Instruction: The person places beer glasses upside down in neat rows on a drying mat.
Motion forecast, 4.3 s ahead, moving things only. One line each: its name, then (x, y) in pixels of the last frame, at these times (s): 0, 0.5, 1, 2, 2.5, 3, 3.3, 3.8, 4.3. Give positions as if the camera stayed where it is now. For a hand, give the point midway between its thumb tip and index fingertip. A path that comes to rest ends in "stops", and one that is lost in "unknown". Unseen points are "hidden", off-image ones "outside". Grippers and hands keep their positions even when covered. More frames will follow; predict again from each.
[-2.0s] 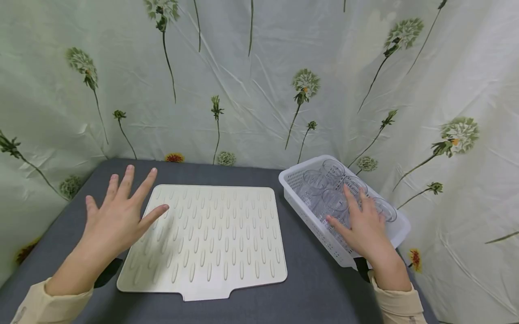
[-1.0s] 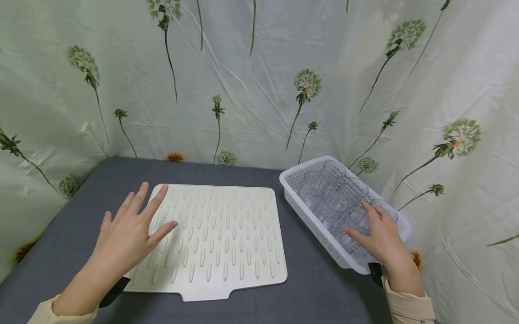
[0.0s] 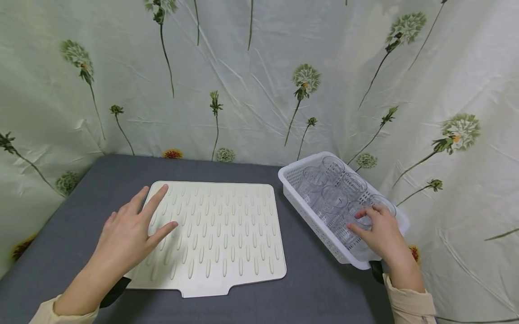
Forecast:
clear beer glass with handle: (353, 223) (354, 223) (353, 222) (353, 221) (359, 219) (366, 218) (369, 218) (368, 218) (361, 222)
left hand: (167, 207) (168, 209) (175, 214) (187, 223) (191, 224) (192, 225) (195, 226) (203, 225) (209, 222)
right hand: (352, 225) (359, 216) (358, 209) (354, 213) (368, 211) (384, 208) (393, 209) (393, 214) (391, 225)

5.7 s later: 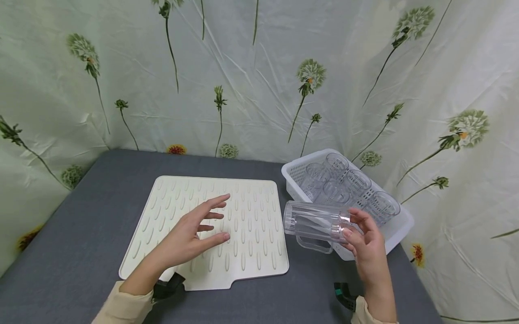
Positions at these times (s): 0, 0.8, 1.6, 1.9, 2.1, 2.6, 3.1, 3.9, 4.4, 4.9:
clear beer glass with handle: (319, 222) (292, 227) (270, 232) (263, 234) (263, 234) (260, 233) (254, 231) (223, 210) (205, 200) (191, 195)
left hand: (227, 217) (234, 222) (240, 230) (243, 233) (244, 235) (241, 235) (235, 231) (203, 209) (187, 199) (173, 193)
right hand: (345, 220) (316, 221) (292, 225) (284, 226) (285, 226) (282, 226) (276, 228) (275, 229) (275, 231) (280, 234)

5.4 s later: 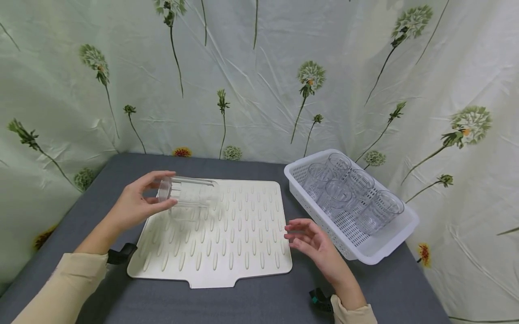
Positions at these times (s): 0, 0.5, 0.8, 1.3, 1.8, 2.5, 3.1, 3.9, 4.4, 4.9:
clear beer glass with handle: (188, 193) (182, 192) (179, 191) (174, 188) (168, 188) (162, 186) (161, 186) (163, 184) (164, 183) (168, 182)
left hand: (171, 189) (166, 185) (163, 184) (159, 181) (154, 179) (151, 176) (153, 174) (157, 173) (159, 171) (163, 169)
right hand: (289, 234) (300, 232) (308, 231) (325, 228) (347, 224) (381, 216) (405, 209) (412, 205) (403, 201) (400, 199)

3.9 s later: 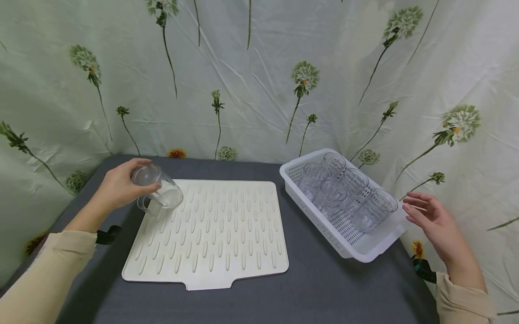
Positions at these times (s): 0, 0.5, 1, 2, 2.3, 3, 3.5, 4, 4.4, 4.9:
right hand: (405, 203) (396, 199) (394, 197) (383, 199) (382, 200) (383, 200) (386, 200) (392, 199) (397, 198) (399, 196)

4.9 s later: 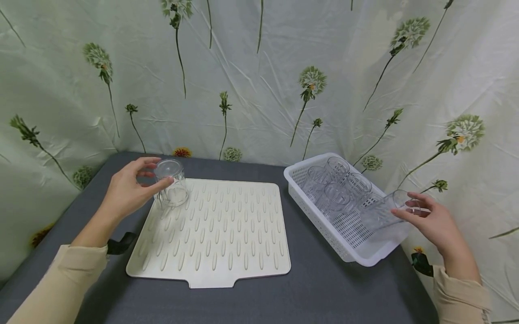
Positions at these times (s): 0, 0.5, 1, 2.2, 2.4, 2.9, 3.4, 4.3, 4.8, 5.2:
clear beer glass with handle: (386, 211) (385, 208) (381, 206) (369, 204) (365, 204) (353, 206) (341, 207) (321, 209) (311, 210) (303, 212)
left hand: (162, 171) (166, 173) (176, 180) (194, 193) (196, 195) (201, 198) (204, 199) (211, 202) (216, 203) (221, 203)
right hand: (402, 202) (403, 200) (398, 199) (389, 200) (384, 203) (370, 207) (359, 207) (343, 209) (334, 213) (326, 215)

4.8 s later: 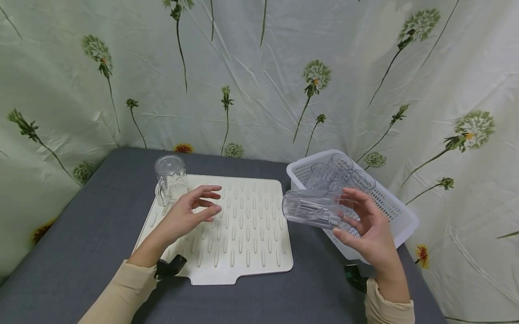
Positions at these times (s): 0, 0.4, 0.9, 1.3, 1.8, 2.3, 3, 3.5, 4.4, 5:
clear beer glass with handle: (315, 209) (306, 211) (294, 214) (281, 216) (271, 219) (265, 222) (260, 224) (259, 224) (251, 218) (250, 216)
left hand: (218, 200) (223, 200) (227, 202) (229, 203) (233, 205) (238, 209) (240, 210) (239, 208) (230, 203) (228, 201)
right hand: (339, 211) (330, 214) (315, 218) (302, 221) (293, 224) (286, 228) (281, 230) (279, 232) (273, 227) (273, 225)

